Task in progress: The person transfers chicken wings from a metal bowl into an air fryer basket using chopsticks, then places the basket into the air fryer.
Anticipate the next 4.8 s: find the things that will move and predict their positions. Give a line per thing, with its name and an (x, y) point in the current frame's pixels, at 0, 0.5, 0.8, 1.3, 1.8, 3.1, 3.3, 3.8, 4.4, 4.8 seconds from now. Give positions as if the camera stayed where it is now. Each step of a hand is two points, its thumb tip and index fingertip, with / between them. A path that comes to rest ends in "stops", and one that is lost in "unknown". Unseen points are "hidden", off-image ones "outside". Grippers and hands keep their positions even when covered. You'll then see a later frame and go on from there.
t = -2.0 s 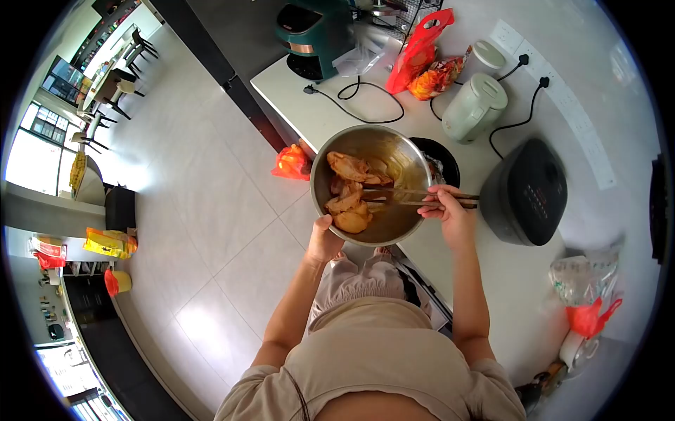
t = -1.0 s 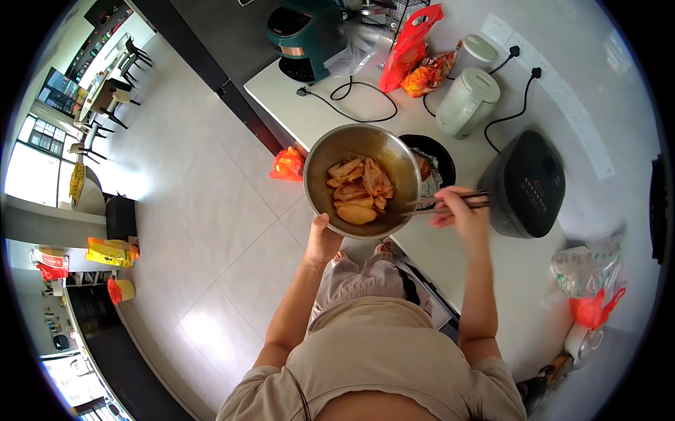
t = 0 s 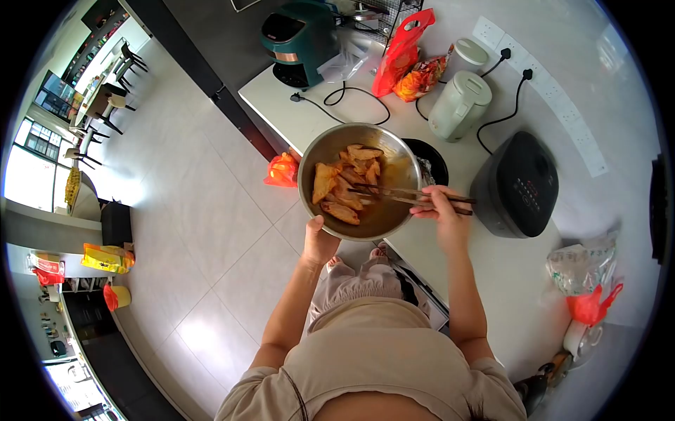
metal bowl: (360, 182) (359, 184) (361, 184) (376, 192) (346, 183) (335, 188) (335, 189) (336, 189) (347, 194) (364, 196)
pair of wooden chopsticks: (411, 197) (419, 205) (411, 210) (413, 206) (472, 181) (449, 195) (448, 199) (449, 197) (453, 204) (402, 199)
marinated chicken wing: hidden hidden (362, 180) (375, 179) (427, 147) (423, 190) (425, 193) (424, 191) stops
broad yellowish chicken wing: (324, 182) (324, 182) (324, 182) (324, 182) (324, 182) (324, 182) (324, 182) (324, 182) (324, 182) (340, 192)
left hand: (319, 217)/(337, 194) (319, 219)/(338, 197) (323, 219)/(342, 196) (334, 226)/(353, 204) (308, 217)/(324, 195) (300, 226)/(313, 201) unknown
right hand: (436, 190)/(426, 190) (437, 203)/(426, 201) (428, 208)/(417, 206) (420, 211)/(412, 207) (501, 192)/(490, 186) (458, 190)/(453, 193) (457, 194)/(453, 197) (451, 193)/(448, 193) (466, 196)/(452, 194) (431, 190)/(417, 190)

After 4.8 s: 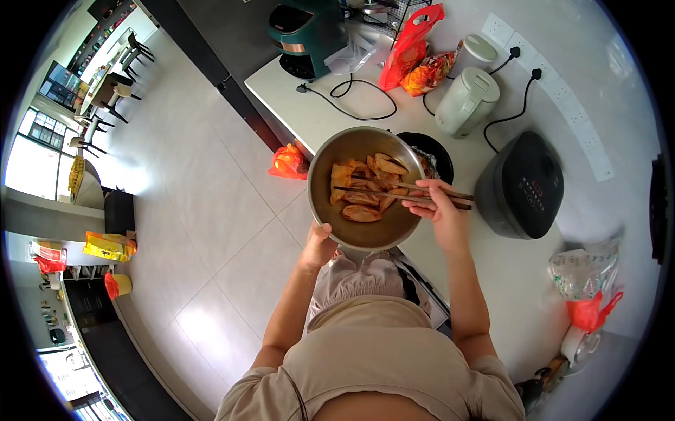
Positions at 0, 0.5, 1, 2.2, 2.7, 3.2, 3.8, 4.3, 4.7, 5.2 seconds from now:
metal bowl: (367, 188) (373, 190) (322, 179) (353, 184) (377, 194) (351, 184) (326, 185) (336, 183) (353, 185) (373, 194)
pair of wooden chopsticks: (405, 193) (412, 185) (449, 190) (425, 206) (409, 204) (464, 184) (437, 201) (439, 197) (444, 202) (409, 206)
broad yellowish chicken wing: (341, 181) (357, 162) (418, 164) (418, 159) (418, 159) (418, 159) (418, 159) (418, 159) hidden hidden
marinated chicken wing: (360, 198) (360, 198) (360, 198) (360, 198) (343, 186) (415, 142) (406, 178) stops
plump marinated chicken wing: (362, 214) (362, 214) (362, 214) (362, 214) (362, 214) (362, 214) (362, 214) (362, 214) (362, 214) (348, 204)
left hand: (325, 224)/(343, 202) (330, 223)/(348, 201) (289, 218)/(302, 193) (315, 219)/(332, 196) (335, 225)/(352, 205) (314, 217)/(331, 197) (292, 221)/(306, 198) (303, 219)/(318, 196) (316, 220)/(333, 198) (335, 226)/(348, 201)
right hand: (434, 185)/(421, 184) (450, 188)/(435, 184) (466, 193)/(459, 191) (450, 200)/(437, 198) (435, 198)/(420, 198) (496, 196)/(486, 191) (439, 205)/(436, 200) (443, 199)/(440, 197) (468, 194)/(455, 192) (434, 193)/(421, 197)

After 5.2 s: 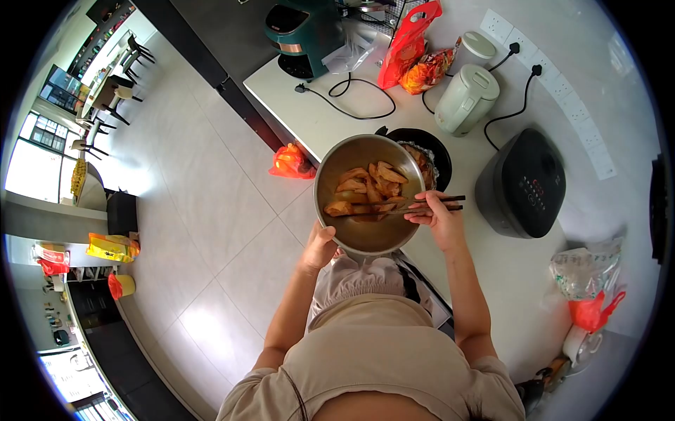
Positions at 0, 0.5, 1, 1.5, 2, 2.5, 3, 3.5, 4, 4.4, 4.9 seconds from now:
metal bowl: (370, 195) (336, 183) (311, 183) (313, 183) (334, 181) (355, 188) (357, 186) (348, 185) (355, 191) (343, 187) (331, 188)
pair of wooden chopsticks: (406, 207) (462, 181) (431, 198) (418, 199) (429, 184) (423, 180) (412, 192) (433, 188) (420, 187) (465, 175) (454, 187)
plump marinated chicken wing: (340, 208) (416, 153) (405, 179) (393, 178) hidden hidden hidden hidden hidden hidden hidden
slim marinated chicken wing: hidden hidden hidden hidden hidden hidden hidden (381, 185) (362, 178) (411, 149) (432, 164)
left hand: (331, 228)/(345, 202) (301, 218)/(318, 196) (279, 222)/(294, 198) (281, 221)/(296, 198) (298, 218)/(316, 197) (315, 222)/(331, 199) (320, 222)/(335, 197) (311, 219)/(328, 198) (317, 225)/(332, 202) (309, 220)/(324, 199) (298, 223)/(313, 200)
right hand: (431, 194)/(418, 198) (493, 191)/(483, 186) (430, 192)/(427, 189) (419, 195)/(417, 193) (452, 183)/(440, 179) (450, 175)/(438, 175) (433, 178)/(423, 184) (450, 182)/(439, 183) (444, 179)/(432, 182) (498, 180)/(486, 179) (462, 187)/(458, 186)

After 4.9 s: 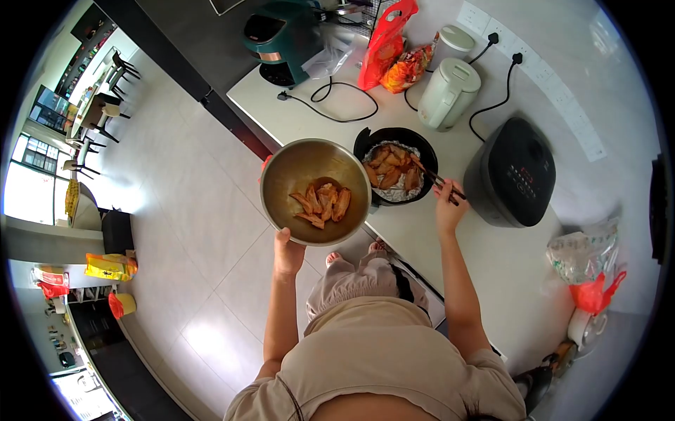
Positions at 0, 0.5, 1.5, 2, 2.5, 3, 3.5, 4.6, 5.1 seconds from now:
metal bowl: (315, 193) (315, 195) (305, 195) (299, 197) (302, 194) (314, 187) (346, 184) (319, 180) (329, 179)
pair of wooden chopsticks: (440, 182) (437, 176) (401, 163) (400, 156) (398, 163) (400, 178) (379, 195) (433, 186) (446, 180)
marinated chicken wing: hidden hidden hidden hidden hidden hidden (322, 196) (410, 179) (409, 175)
left hand: (285, 230)/(299, 206) (285, 232)/(298, 209) (275, 235)/(288, 211) (270, 237)/(282, 213) (274, 233)/(287, 210) (282, 228)/(299, 204) (312, 222)/(324, 195) (288, 219)/(301, 195) (298, 218)/(311, 194)
right hand: (448, 181)/(444, 181) (445, 173)/(438, 173) (402, 158)/(399, 159) (398, 150)/(396, 151) (394, 159)/(391, 157) (422, 168)/(410, 170) (407, 183)/(394, 187) (447, 183)/(441, 183) (464, 175)/(453, 175)

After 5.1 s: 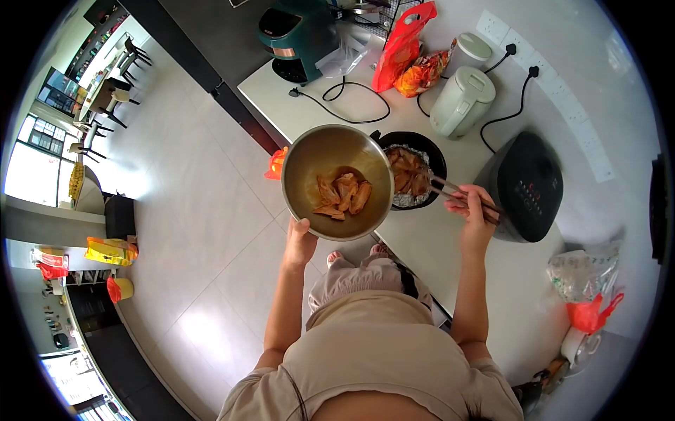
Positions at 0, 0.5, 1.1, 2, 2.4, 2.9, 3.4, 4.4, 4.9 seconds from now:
metal bowl: (337, 183) (352, 186) (359, 183) (308, 185) (305, 191) (312, 185) (313, 187) (340, 182) (329, 182)
pair of wooden chopsticks: (456, 194) (405, 195) (410, 201) (456, 185) (431, 194) (436, 196) (436, 192) (448, 190) (442, 189)
marinated chicken wing: hidden hidden (353, 189) (404, 176) (390, 190) (393, 193) (396, 198) hidden hidden
left hand: (304, 221)/(317, 196) (319, 227)/(331, 198) (326, 221)/(336, 197) (281, 224)/(289, 202) (281, 231)/(286, 209) (286, 226)/(293, 203) (285, 227)/(293, 204) (307, 223)/(319, 198) (298, 222)/(310, 200)
right hand: (474, 190)/(462, 189) (435, 189)/(423, 190) (435, 193)/(422, 193) (477, 178)/(467, 179) (443, 184)/(437, 187) (447, 186)/(440, 189) (449, 184)/(442, 186) (459, 186)/(453, 186) (453, 184)/(447, 184)

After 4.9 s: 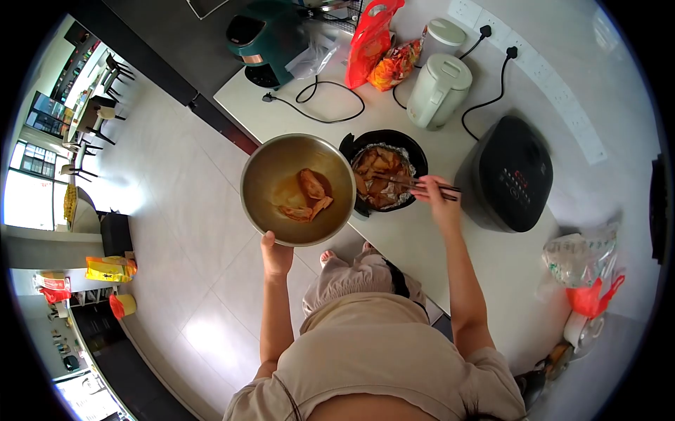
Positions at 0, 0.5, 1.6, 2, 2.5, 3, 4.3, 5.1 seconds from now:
metal bowl: (297, 189) (293, 191) (300, 192) (303, 192) (306, 191) (322, 188) (342, 188) (293, 179)
pair of wooden chopsticks: (418, 185) (406, 189) (417, 195) (425, 197) (420, 194) (399, 193) (388, 195) (423, 196)
marinated chicken wing: (311, 184) (311, 184) (311, 184) (311, 184) (311, 184) (311, 184) (331, 192) (389, 186)
right hand: (429, 180)/(422, 179) (412, 182)/(407, 185) (435, 189)/(430, 190) (442, 194)/(435, 195) (440, 188)/(434, 189) (425, 186)/(413, 185) (418, 188)/(406, 190) (438, 193)/(432, 194)

